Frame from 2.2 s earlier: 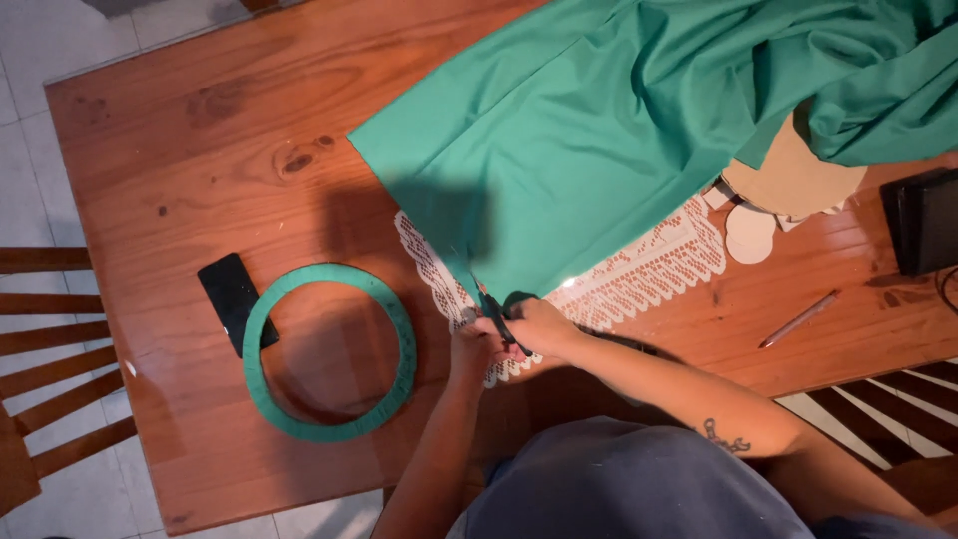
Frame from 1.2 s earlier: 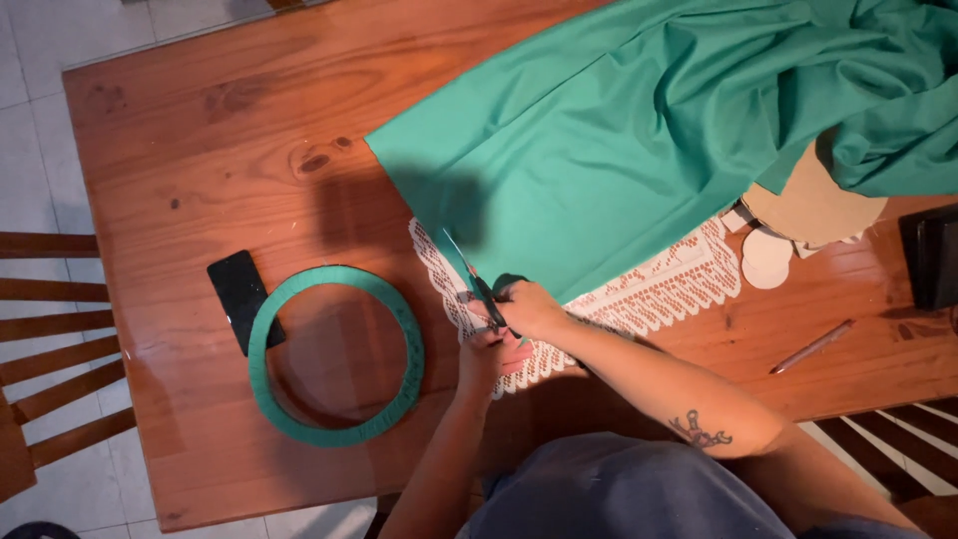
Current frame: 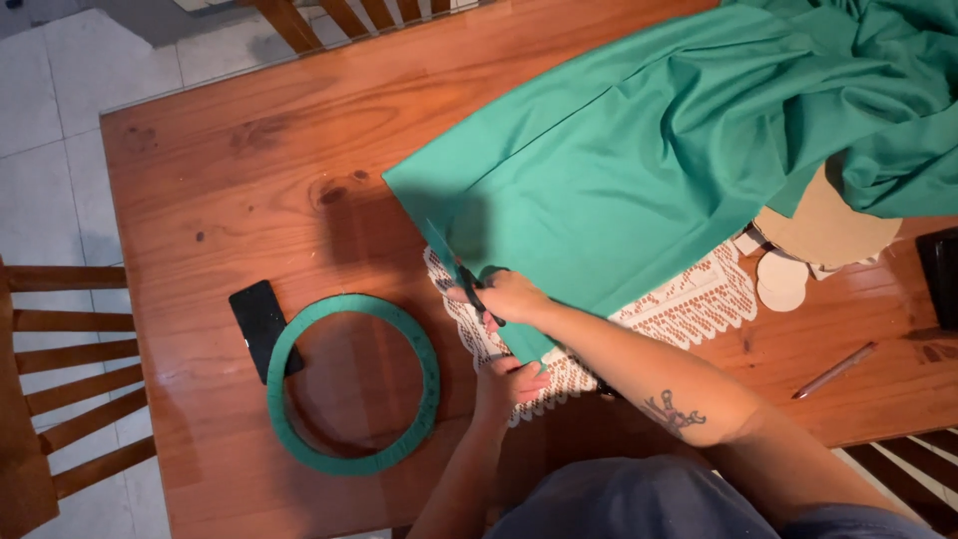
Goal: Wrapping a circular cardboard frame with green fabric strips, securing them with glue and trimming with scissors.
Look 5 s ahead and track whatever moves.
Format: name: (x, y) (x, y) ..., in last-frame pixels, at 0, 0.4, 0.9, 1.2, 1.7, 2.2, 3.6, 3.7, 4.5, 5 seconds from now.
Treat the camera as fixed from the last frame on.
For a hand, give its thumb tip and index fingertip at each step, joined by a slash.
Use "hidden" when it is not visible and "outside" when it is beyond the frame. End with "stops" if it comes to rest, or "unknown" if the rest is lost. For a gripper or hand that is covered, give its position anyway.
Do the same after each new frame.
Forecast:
red and black scissors: (464, 279) (449, 267) (439, 253) (429, 242) (425, 230) (411, 218) (582, 269) (582, 280) (577, 320) (577, 320)
large green fabric sheet: (650, 162) (653, 158) (653, 155) (653, 157) (650, 158) (649, 160) (611, 185) stops
black glue tube: hidden hidden (621, 391) (621, 391) (621, 391) (621, 391) (621, 391) (621, 391) (669, 363) (550, 445)
small black glue cap: hidden hidden hidden hidden hidden hidden hidden hidden (377, 500) (480, 529)
left hand: (541, 366)/(536, 366) (538, 363)/(534, 363) (537, 364)/(530, 365) (537, 366)/(529, 363) (541, 368)/(531, 378) (544, 372)/(542, 382) (492, 443)/(475, 404) (466, 443)/(474, 433) (407, 468)/(399, 479) (486, 535)/(474, 513)
right hand: (464, 293)/(477, 314) (448, 280)/(464, 303) (423, 270)/(456, 287) (412, 257)/(447, 278) (407, 244)/(440, 262) (394, 234)/(432, 251) (599, 286)/(610, 277) (601, 300)/(611, 292) (636, 400)/(639, 376) (542, 489)/(548, 484)

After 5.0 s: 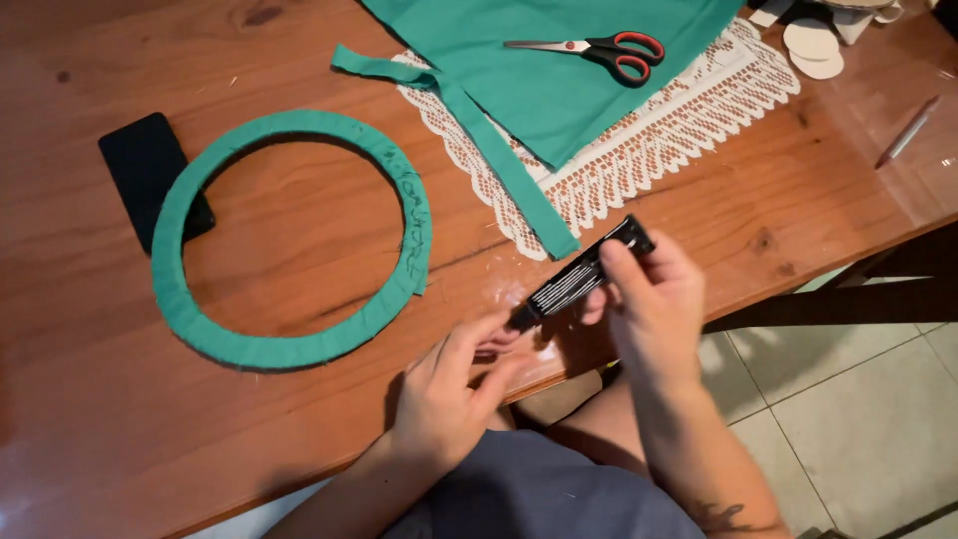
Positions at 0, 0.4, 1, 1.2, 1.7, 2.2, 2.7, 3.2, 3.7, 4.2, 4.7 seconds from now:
green fabric-wrapped ring: (290, 240) (290, 240) (290, 240) (290, 240) (290, 240) (290, 240) (290, 240) (290, 240) (290, 240) (301, 244) (353, 260)
black glue tube: (587, 273) (584, 326) (575, 351) (577, 359) (583, 360) (589, 378) (590, 346) (677, 324) (684, 312) (558, 268) (568, 313)
small black glue cap: (521, 319) (512, 343) (498, 379) (492, 383) (494, 374) (503, 386) (517, 365) (562, 274) (595, 206) stops
left hand: (528, 361)/(504, 316) (521, 369)/(515, 349) (509, 391)/(498, 372) (498, 391)/(494, 387) (499, 387)/(492, 367) (503, 397)/(507, 381) (518, 384)/(510, 356) (555, 268)/(539, 269) (536, 206)/(508, 167) (404, 328)/(390, 280) (431, 374)/(455, 331)
right hand: (606, 250)/(611, 253) (610, 304)/(609, 319) (558, 343)/(532, 334) (558, 353)/(529, 344) (558, 354)/(534, 337) (578, 373)/(549, 357) (581, 333)/(556, 325) (697, 322)/(664, 298) (708, 303)/(683, 283) (557, 258)/(529, 249) (549, 312)/(521, 295)

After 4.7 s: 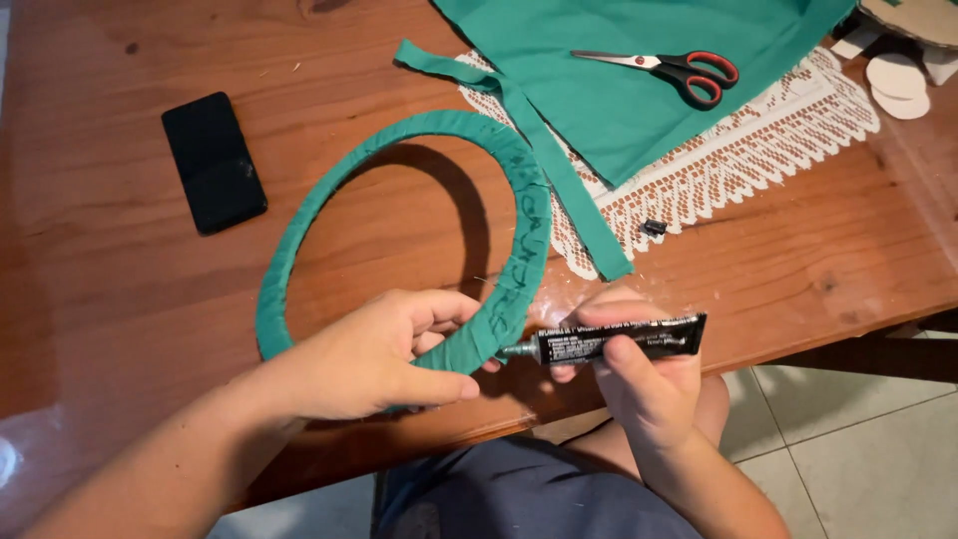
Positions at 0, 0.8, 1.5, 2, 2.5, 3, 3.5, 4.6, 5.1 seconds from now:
green fabric-wrapped ring: (404, 262) (426, 285) (400, 222) (413, 230) (403, 230) (387, 212) (383, 214) (383, 219) (369, 216)
black glue tube: (618, 340) (670, 374) (627, 400) (659, 399) (639, 419) (629, 411) (637, 428) (658, 405) (670, 363)
left hand: (482, 393)/(508, 349) (496, 428)/(529, 366) (497, 410)/(508, 341) (510, 421)/(534, 369) (499, 411)/(525, 358) (492, 413)/(509, 352) (491, 411)/(514, 357) (498, 410)/(515, 358) (495, 408)/(505, 350)
right hand: (616, 344)/(584, 321) (652, 379)/(634, 341) (598, 396)/(598, 363) (637, 396)/(626, 366) (612, 422)/(614, 386) (601, 415)/(601, 380) (614, 438)/(606, 394) (628, 399)/(626, 368) (644, 361)/(646, 343)

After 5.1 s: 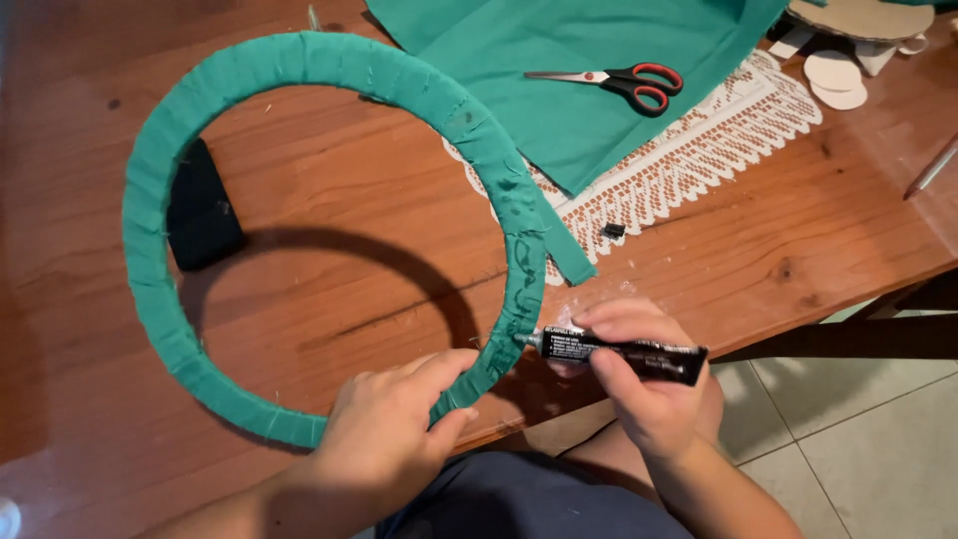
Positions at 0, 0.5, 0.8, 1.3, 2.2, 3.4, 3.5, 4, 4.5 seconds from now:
green fabric-wrapped ring: (334, 240) (311, 241) (313, 245) (348, 257) (387, 280) (397, 279) stops
black glue tube: (621, 355) (644, 303) (624, 364) (606, 416) (580, 387) (518, 373) (521, 377) (542, 425) (550, 446)
small black glue cap: (614, 231) (614, 231) (614, 231) (614, 231) (614, 231) (582, 321) (572, 327) (588, 408) (583, 442)
left hand: (469, 415)/(476, 358) (461, 415)/(478, 361) (458, 415)/(472, 359) (465, 417)/(474, 361) (477, 385)/(466, 311) (515, 379)/(529, 371) (522, 382)/(535, 382) (535, 447)/(538, 408) (551, 466)/(528, 456)
right hand: (598, 354)/(598, 338) (622, 304)/(623, 285) (583, 364)/(593, 348) (575, 410)/(570, 398) (587, 399)/(589, 398) (586, 326)/(585, 309) (575, 331)/(577, 315) (588, 427)/(581, 400) (591, 427)/(604, 454)

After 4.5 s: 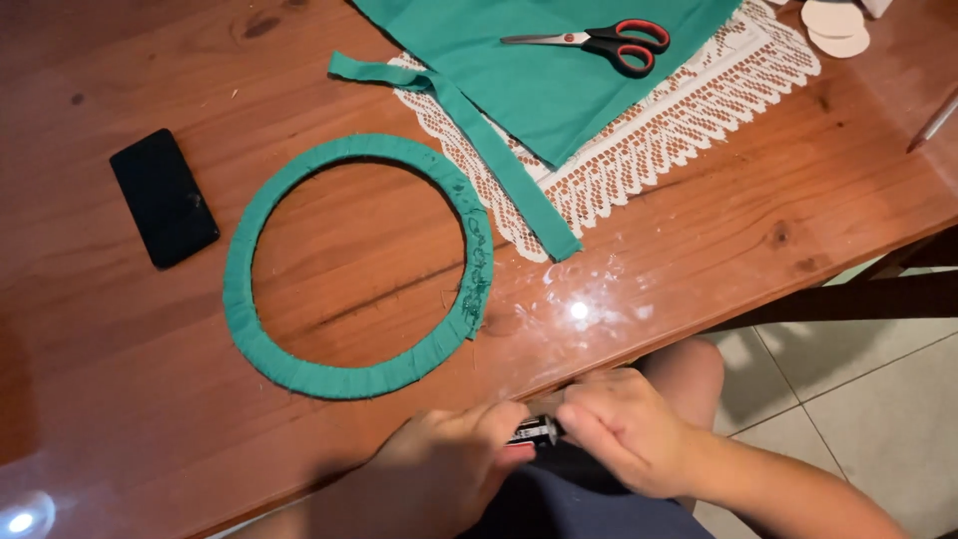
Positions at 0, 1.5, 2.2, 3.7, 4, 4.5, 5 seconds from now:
green fabric strip: (479, 138) (479, 138) (479, 138) (486, 221) (514, 240) (630, 244) (531, 316)
green fabric-wrapped ring: (358, 266) (380, 280) (389, 296) (406, 167) (395, 215) (378, 276) (354, 295)
black glue tube: (524, 436) (645, 172) stops
small black glue cap: (558, 430) (700, 197) (700, 197) (700, 197) (700, 197) (700, 197) hidden
left hand: (531, 453)/(509, 444) (417, 417)/(410, 350) (500, 409)/(495, 370) (469, 265)/(448, 241) (474, 311)/(443, 278) (440, 375)/(385, 365) (387, 406)/(392, 349)
right hand: (568, 413)/(585, 438) (455, 335)/(441, 357) (501, 349)/(508, 334) (477, 328)/(479, 246) (574, 271)/(570, 261) (834, 203)/(801, 200) (553, 386)/(531, 376)

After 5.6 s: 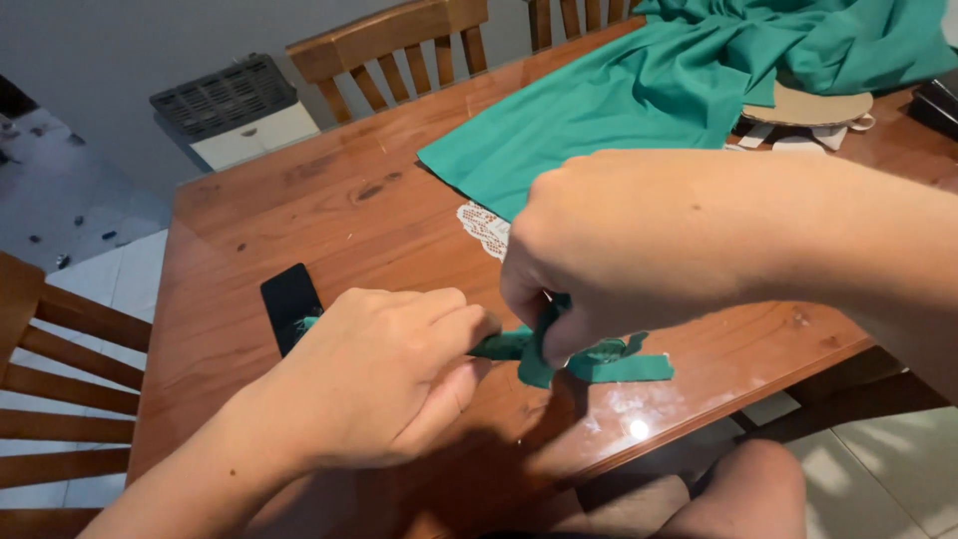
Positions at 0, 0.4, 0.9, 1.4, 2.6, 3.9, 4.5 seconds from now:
green fabric strip: (576, 359) (578, 361) (617, 357) (622, 357) (630, 363) (538, 422) (526, 445)
green fabric-wrapped ring: (476, 344) (464, 342) (467, 350) (476, 359) (473, 356) (485, 385) (468, 370)
left hand: (468, 368)/(460, 358) (511, 394)/(486, 338) (501, 382)/(475, 357) (501, 409)/(493, 364) (498, 399)/(484, 370) (530, 475)/(467, 437) (492, 456)/(483, 441)
right hand: (562, 357)/(582, 343) (536, 360)/(552, 330) (539, 347)/(549, 334) (539, 361)/(558, 351) (545, 404)/(548, 380) (538, 410)/(543, 397) (521, 448)/(521, 449)

